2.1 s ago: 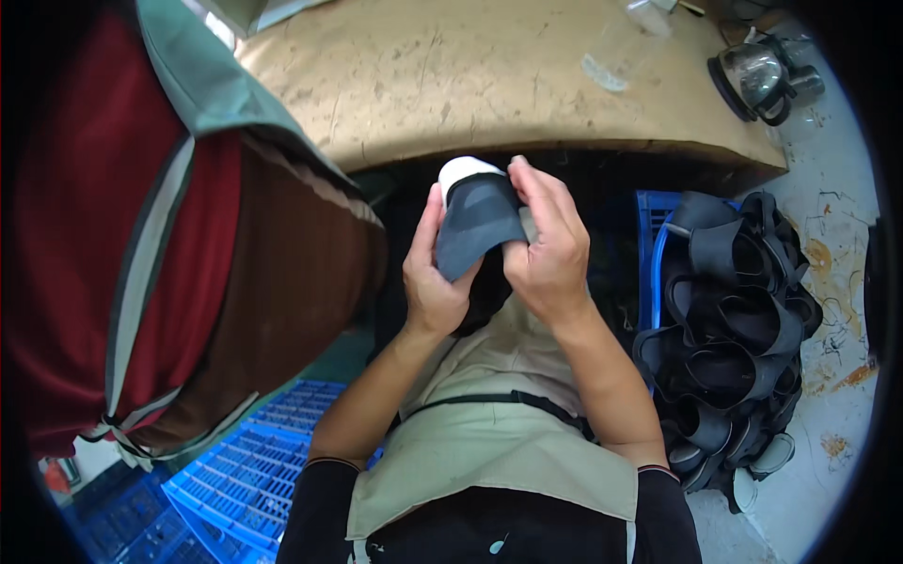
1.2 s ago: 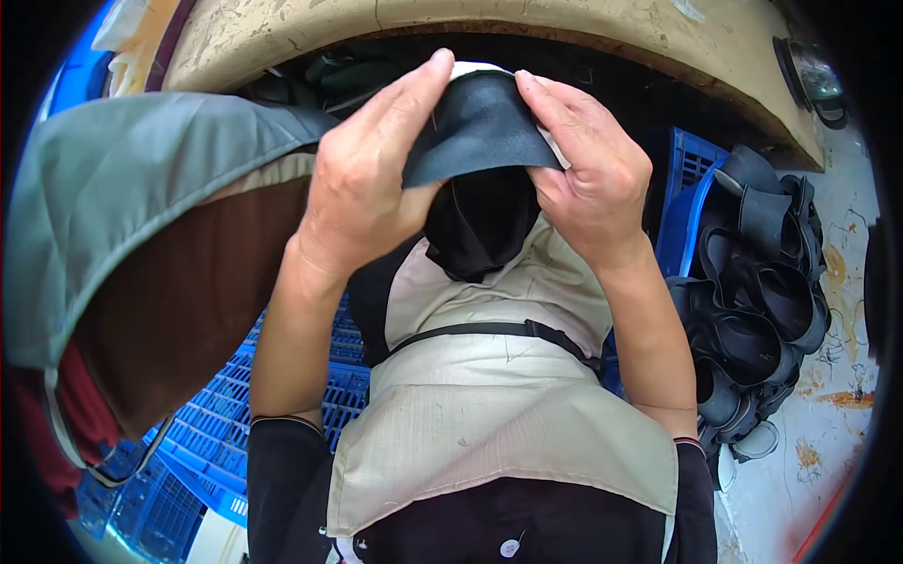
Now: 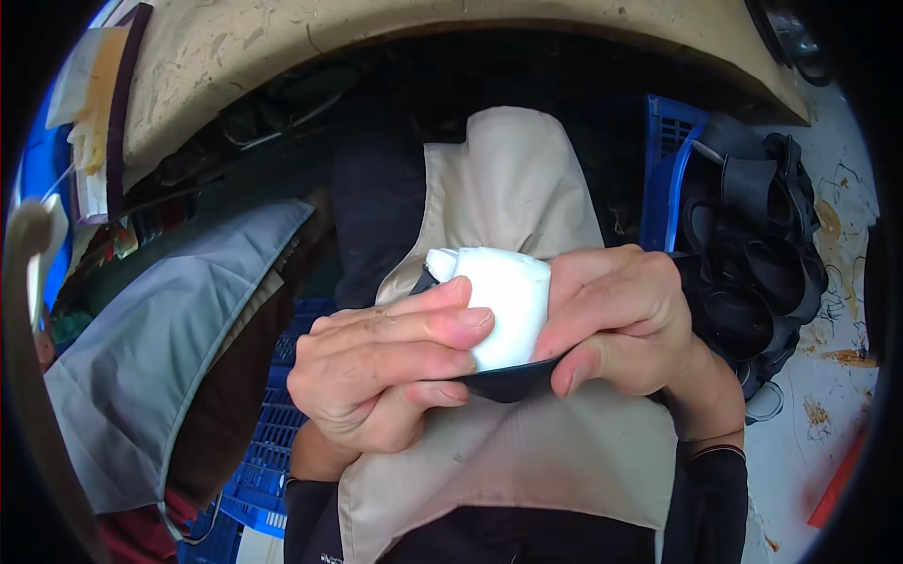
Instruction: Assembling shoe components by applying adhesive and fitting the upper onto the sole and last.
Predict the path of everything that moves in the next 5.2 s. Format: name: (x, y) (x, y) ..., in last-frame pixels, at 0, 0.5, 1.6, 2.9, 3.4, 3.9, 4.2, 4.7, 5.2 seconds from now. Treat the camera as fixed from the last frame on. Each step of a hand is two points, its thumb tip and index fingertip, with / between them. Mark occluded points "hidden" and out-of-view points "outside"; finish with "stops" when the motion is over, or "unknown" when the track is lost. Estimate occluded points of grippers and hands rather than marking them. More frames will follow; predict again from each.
black sandal with white wedge sole: (491, 321) (498, 297) (445, 265) (410, 270) (405, 282) (395, 307) (406, 278) (475, 106) (412, 237)
left hand: (475, 395)/(465, 374) (468, 353)/(473, 322) (374, 197)/(389, 180) (376, 161)/(377, 206) (343, 170)/(356, 216) (326, 242)/(336, 234) (402, 308)/(348, 208) (395, 278)/(317, 205) (365, 189)/(367, 118)
right hand: (533, 396)/(531, 365) (526, 358)/(532, 320) (448, 174)/(453, 187) (424, 300)/(402, 163) (404, 309)/(396, 217) (420, 215)/(402, 228) (420, 202)/(408, 188) (631, 13)/outside (417, 149)/(396, 74)

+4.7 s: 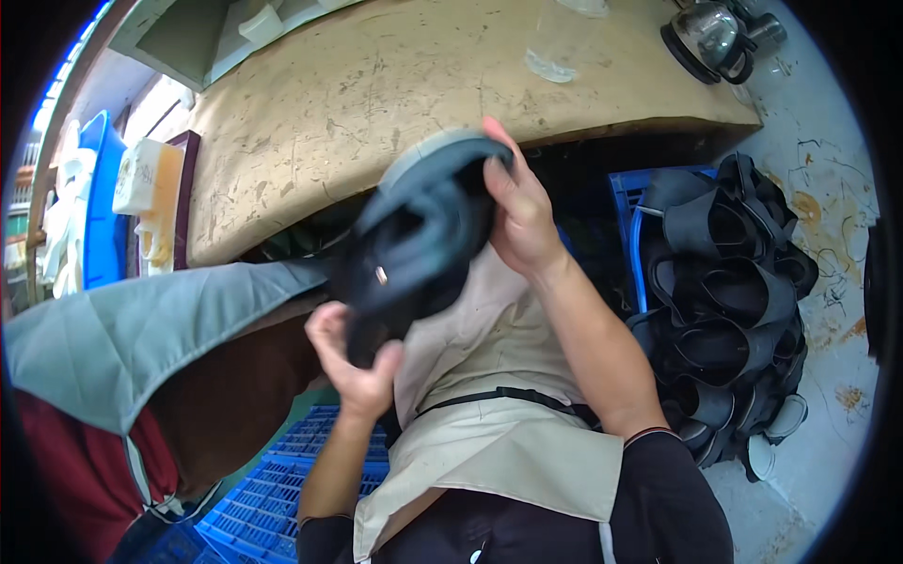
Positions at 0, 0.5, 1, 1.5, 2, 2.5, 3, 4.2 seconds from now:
black sandal with white wedge sole: (416, 247) (400, 323) (403, 327) (409, 329) (409, 328) (414, 323) (416, 320) (358, 351)
left hand: (389, 346)/(344, 304) (372, 296)/(369, 255) (371, 282)/(373, 268) (369, 285)/(370, 273) (357, 264)/(373, 262) (365, 279)/(392, 281) (344, 285)/(383, 273) (294, 303)/(340, 302)
right hand: (479, 171)/(467, 127) (398, 271)/(380, 230) (403, 269)/(386, 260) (400, 275)/(397, 272) (384, 257)/(396, 269) (371, 251)/(387, 267) (377, 256)/(410, 279) (411, 396)/(431, 388)

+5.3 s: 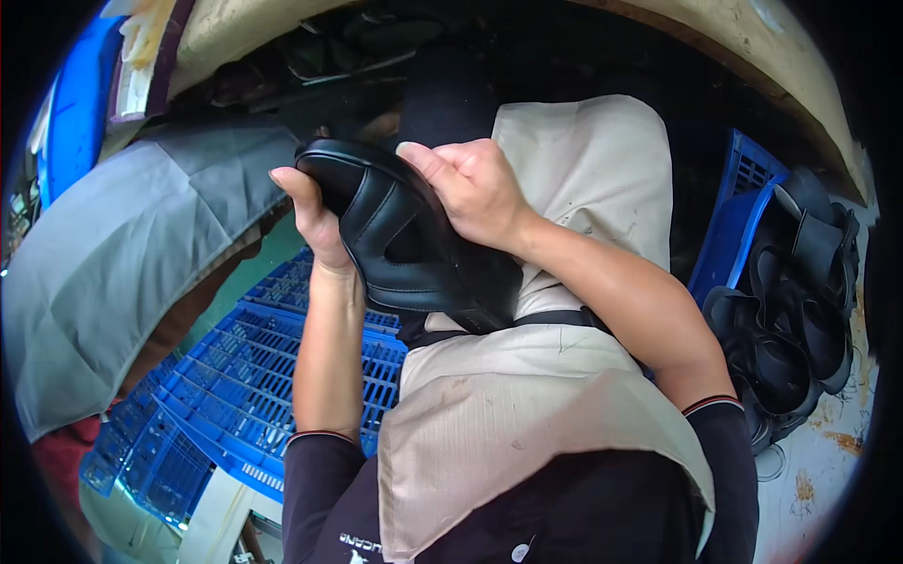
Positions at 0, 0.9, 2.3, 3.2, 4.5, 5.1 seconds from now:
black sandal with white wedge sole: (402, 233) (594, 236) (589, 221) (590, 218) (618, 229) (610, 230)
left hand: (260, 186)/(341, 160) (460, 181)/(558, 181) (599, 97)/(568, 139) (569, 107)/(574, 117) (569, 190)/(547, 233) (566, 180)/(547, 212)
right hand: (408, 157)/(441, 206) (629, 148)/(617, 165) (613, 151)/(594, 150) (616, 141)/(583, 131) (693, 166)/(644, 155) (706, 178)/(649, 164)

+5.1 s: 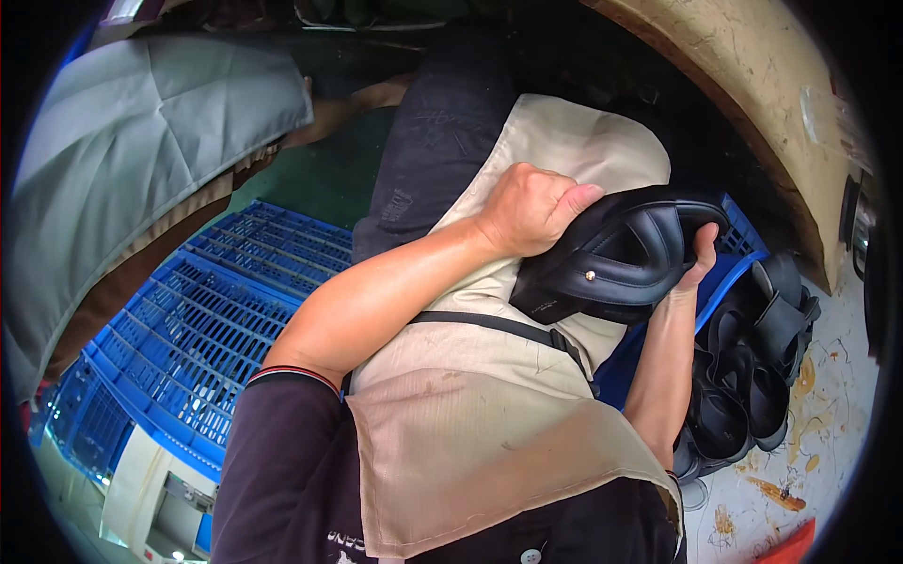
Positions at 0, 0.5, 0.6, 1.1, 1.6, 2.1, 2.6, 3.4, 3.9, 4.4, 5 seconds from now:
black sandal with white wedge sole: (618, 257) (640, 304) (641, 303) (651, 266) (663, 263) (633, 247) (616, 236) (609, 180) (559, 168) (597, 196) (676, 259)
left hand: (595, 196)/(560, 221) (627, 237)/(584, 268) (624, 227)/(580, 264) (617, 186)/(588, 212) (720, 123)/(696, 158) (693, 96)/(661, 133) (682, 97)/(646, 119) (569, 40)/(614, 83) (519, 67)/(548, 102) (583, 88)/(601, 142) (658, 243)/(663, 185)
right hand: (718, 235)/(669, 203) (737, 305)/(683, 255) (734, 305)/(681, 253) (726, 258)/(684, 198) (712, 234)/(681, 182) (669, 185)/(637, 177) (644, 159)/(620, 176) (698, 210)/(673, 169) (563, 212)/(574, 185) (663, 126)/(609, 130) (699, 258)/(734, 170)

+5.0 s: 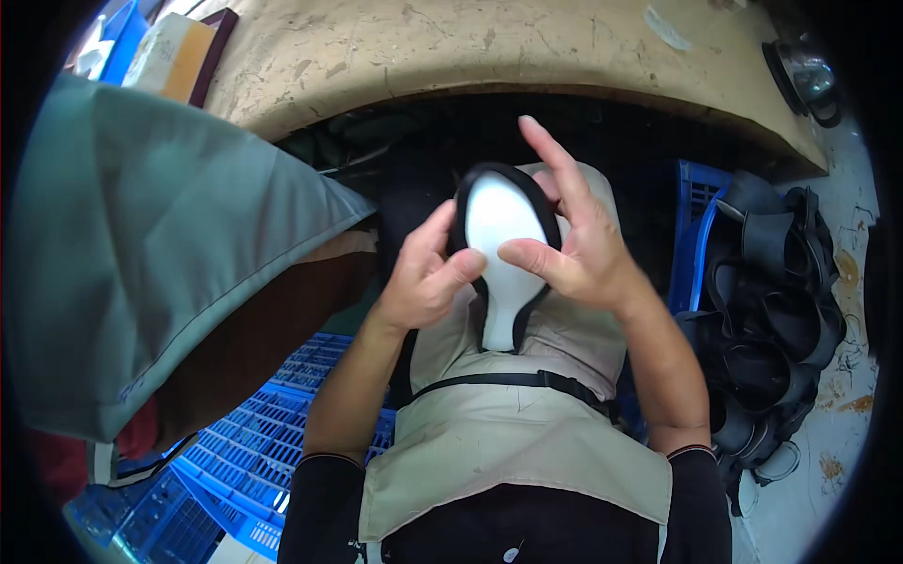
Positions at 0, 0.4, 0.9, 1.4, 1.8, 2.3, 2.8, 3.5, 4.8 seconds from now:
black sandal with white wedge sole: (505, 254) (510, 276) (572, 138) (527, 250) (459, 254) (438, 263) (421, 265) (407, 271) (447, 243)
left hand: (478, 252)/(488, 210) (471, 248)/(494, 244) (392, 146)/(431, 122) (495, 287)/(458, 160) (449, 287)/(425, 160) (439, 297)/(417, 174) (410, 247)/(417, 163) (409, 236)/(411, 176) (384, 197)/(421, 175)
right hand: (513, 243)/(513, 165) (512, 276)/(481, 240) (633, 216)/(597, 189) (509, 142)/(490, 164) (457, 228)/(451, 218) (460, 288)/(450, 225) (449, 220)/(417, 181) (440, 229)/(430, 179) (450, 223)/(463, 236)

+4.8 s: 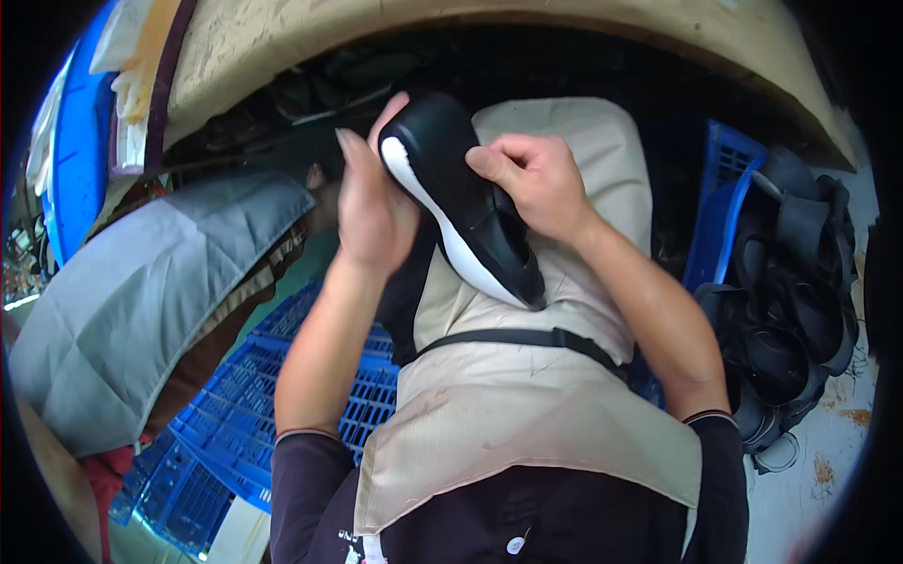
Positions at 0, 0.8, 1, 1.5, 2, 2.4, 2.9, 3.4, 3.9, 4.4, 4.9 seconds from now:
black sandal with white wedge sole: (460, 200) (427, 224) (422, 218) (362, 248) (211, 559) outside hidden hidden hidden hidden hidden
black and grey shoe upper: hidden hidden hidden hidden hidden hidden (790, 436) (790, 436) (816, 475) hidden hidden
left hand: (378, 140)/(424, 114) (423, 193)/(408, 174) (425, 190)/(410, 178) (380, 187)/(365, 170) (299, 234)/(319, 221) (312, 314)/(318, 297) (741, 197)/(742, 179) (783, 327)/(806, 332) (797, 306)/(825, 316) (815, 387)/(862, 369) unknown
right hand: (460, 171)/(476, 187) (477, 250)/(477, 240) (461, 237)/(475, 241) (453, 260)/(463, 247) (488, 426)/(443, 331) outside (756, 454)/(771, 439) (759, 426)/(782, 411) unknown

